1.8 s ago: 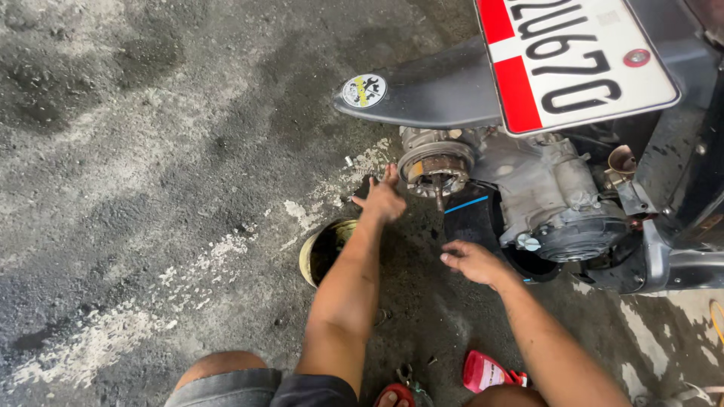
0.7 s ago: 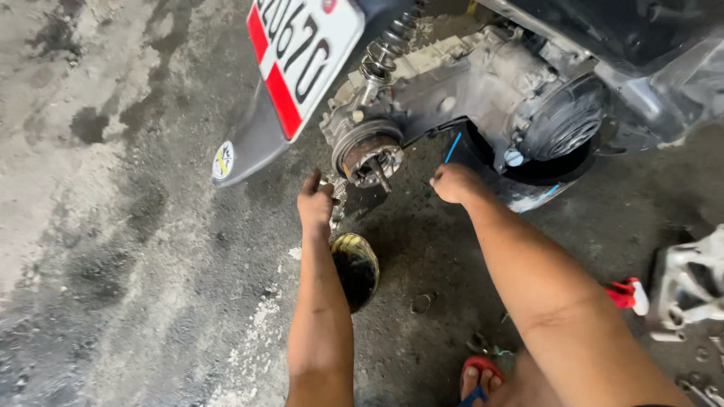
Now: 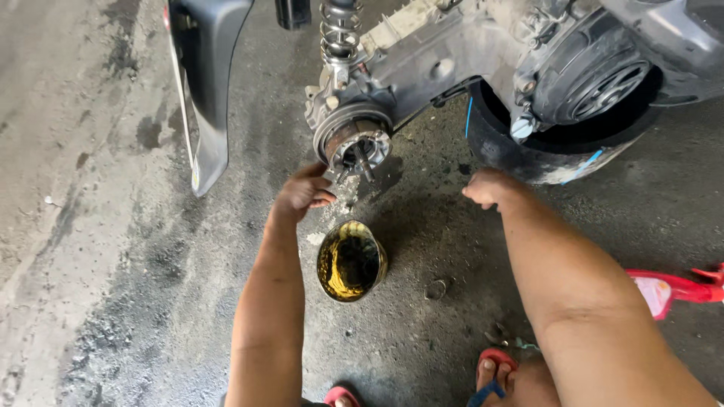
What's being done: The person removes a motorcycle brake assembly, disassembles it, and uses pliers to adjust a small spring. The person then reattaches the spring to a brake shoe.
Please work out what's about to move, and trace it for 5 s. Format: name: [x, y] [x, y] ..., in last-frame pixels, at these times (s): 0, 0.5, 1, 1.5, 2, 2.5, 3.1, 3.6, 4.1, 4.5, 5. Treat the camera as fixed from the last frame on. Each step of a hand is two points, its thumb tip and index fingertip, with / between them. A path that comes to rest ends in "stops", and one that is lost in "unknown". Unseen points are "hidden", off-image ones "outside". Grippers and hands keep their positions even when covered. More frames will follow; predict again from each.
left hand: [333, 185]/[327, 158] [337, 180]/[331, 163] [339, 175]/[334, 162] [337, 175]/[325, 155] [341, 181]/[329, 160] [350, 185]/[341, 160] [346, 177]/[335, 150] [348, 175]/[342, 150] [350, 172]/[350, 152] [348, 167]/[354, 149] [295, 130]/[299, 129]
right hand: [457, 191]/[465, 195] [440, 187]/[453, 198] [442, 188]/[453, 196] [434, 190]/[443, 192] [435, 196]/[443, 203] [424, 199]/[440, 201] [425, 204]/[435, 211] [431, 210]/[440, 214] [430, 204]/[435, 203] [428, 200]/[435, 196] [374, 173]/[377, 168]

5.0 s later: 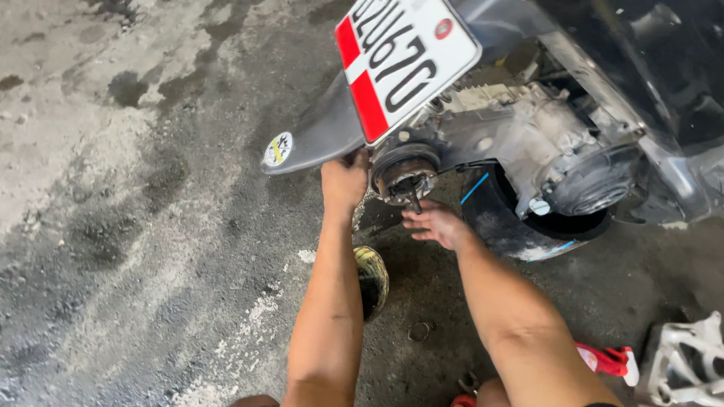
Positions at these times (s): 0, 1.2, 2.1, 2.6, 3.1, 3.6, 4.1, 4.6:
curved metal brake shoe: [390, 185] [411, 178] [406, 186] [418, 192] [377, 197] [322, 207] [109, 299] outside
curved metal brake shoe: [423, 180] [430, 187] [425, 198] [441, 198] [432, 175] [368, 166] [210, 250] outside
small hooked spring: hidden hidden hidden hidden hidden hidden [50, 229] outside
left hand: [366, 152]/[364, 151] [426, 184]/[417, 162] [425, 185]/[408, 170] [430, 164]/[408, 166] [390, 178]/[379, 157] [328, 158]/[313, 132] outside unknown
right hand: [405, 209]/[403, 205] [412, 193]/[421, 189] [424, 202]/[428, 197] [441, 184]/[442, 184] [420, 163]/[391, 152] [371, 151]/[328, 141] [173, 204]/[133, 182] unknown

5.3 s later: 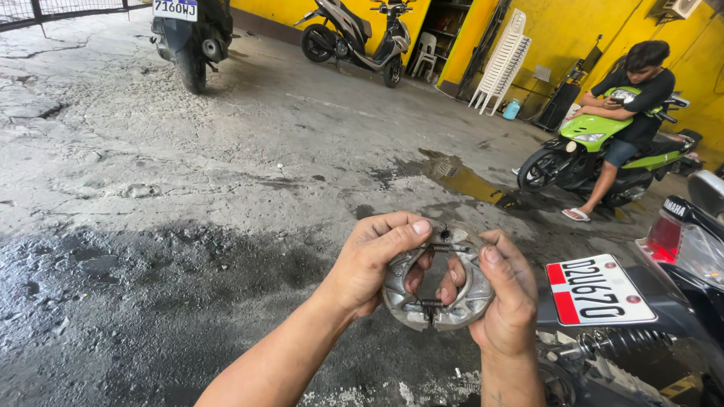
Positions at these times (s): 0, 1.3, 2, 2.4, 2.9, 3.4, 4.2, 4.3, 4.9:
curved metal brake shoe: [476, 286] [477, 282] [460, 286] [444, 272] [440, 292] [443, 293] [437, 296] [435, 298] [446, 304]
small hooked spring: [441, 246] [443, 247] [433, 246] [432, 246] [430, 247] [429, 245] [422, 248] [424, 248] hidden
left hand: [421, 223]/[433, 238] [426, 230]/[434, 232] [420, 225]/[423, 222] [418, 224]/[418, 225] [414, 226]/[406, 218] [417, 228]/[409, 214] [414, 222]/[412, 226] [415, 224]/[412, 225] [418, 241]/[417, 237]
right hand: [492, 251]/[472, 241] [495, 251]/[474, 243] [446, 258]/[469, 226] [427, 254]/[434, 240] [423, 259]/[439, 238] [427, 256]/[442, 237] [428, 259]/[438, 246] [429, 258]/[436, 244] [437, 279]/[465, 255]

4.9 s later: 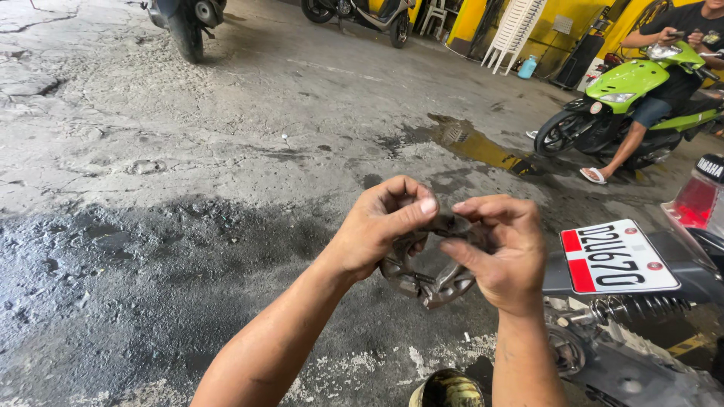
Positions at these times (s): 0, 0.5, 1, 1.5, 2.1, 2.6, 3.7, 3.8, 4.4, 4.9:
curved metal brake shoe: [397, 260] [416, 265] [407, 249] [400, 238] [411, 263] [400, 251] [358, 249] [337, 257] [315, 327] [315, 327]
curved metal brake shoe: [458, 271] [467, 274] [429, 275] [418, 269] [458, 305] [441, 238] [417, 231] [409, 248] [424, 274] [427, 272]
small hooked spring: hidden hidden hidden hidden hidden [430, 224] hidden hidden [413, 245] [410, 219]
left hand: [428, 207]/[427, 203] [437, 203]/[432, 213] [431, 206]/[411, 193] [425, 212]/[409, 209] [442, 236]/[434, 227] [406, 184]/[407, 198] [356, 180]/[352, 186] [345, 199]/[334, 204] [367, 201]/[380, 202] [404, 231]/[399, 223]
right hand: [448, 246]/[478, 220] [462, 236]/[477, 216] [427, 238]/[434, 209] [435, 244]/[424, 209] [445, 276]/[436, 227] [436, 234]/[456, 210] [414, 242]/[433, 235] [414, 242]/[435, 223] [430, 240]/[433, 225] [436, 225]/[433, 220]

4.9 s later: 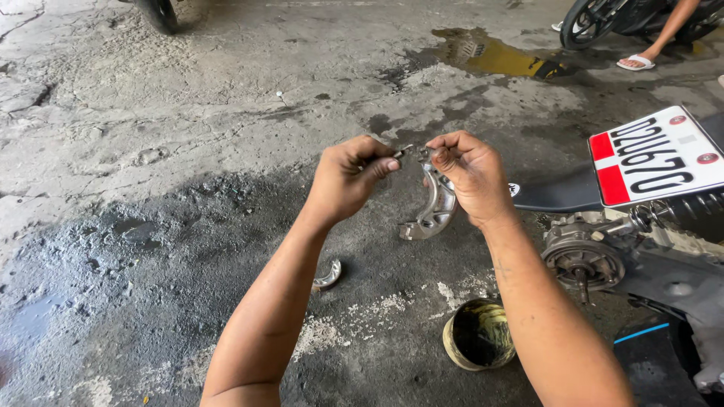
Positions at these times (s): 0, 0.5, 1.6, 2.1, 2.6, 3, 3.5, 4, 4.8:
curved metal brake shoe: [438, 206] [406, 309] [373, 327] stops
small hooked spring: [402, 153] [400, 156] hidden [374, 129] [409, 143] [438, 173] [432, 191] [429, 198] [444, 203]
teal-handled pliers: hidden hidden outside [567, 305] [482, 234] [498, 215] [485, 240] [480, 235] [491, 241]
left hand: [397, 167]/[391, 160] [388, 173]/[382, 173] [342, 220]/[339, 216] [364, 146]/[363, 149] [397, 158]/[398, 153] [420, 175]/[426, 171] [416, 184]/[423, 187] [416, 186]/[417, 196] [440, 221]/[451, 198]
right hand: [433, 153]/[430, 149] [385, 274]/[394, 277] outside [588, 311]/[551, 283] [496, 273]/[493, 268] [505, 248]/[490, 248] [489, 273]/[484, 269] [472, 260]/[484, 242] [473, 266]/[483, 249]

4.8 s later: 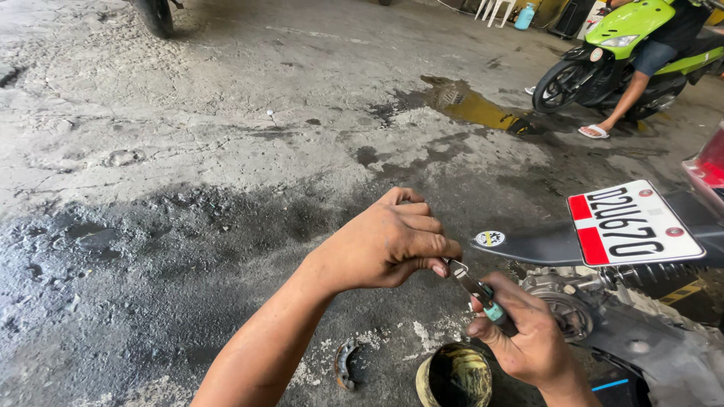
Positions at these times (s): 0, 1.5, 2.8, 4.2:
small hooked spring: [450, 262] [434, 316] [431, 304] [459, 262]
teal-handled pliers: [483, 298] [463, 349] [460, 335] [480, 303]
left hand: [445, 278]/[457, 258] [423, 325]/[452, 321] [421, 309]/[443, 306] [452, 280]/[462, 261]
right hand: [467, 321]/[475, 305] [499, 384]/[475, 387] [462, 362]/[448, 358] [491, 343]/[467, 346]

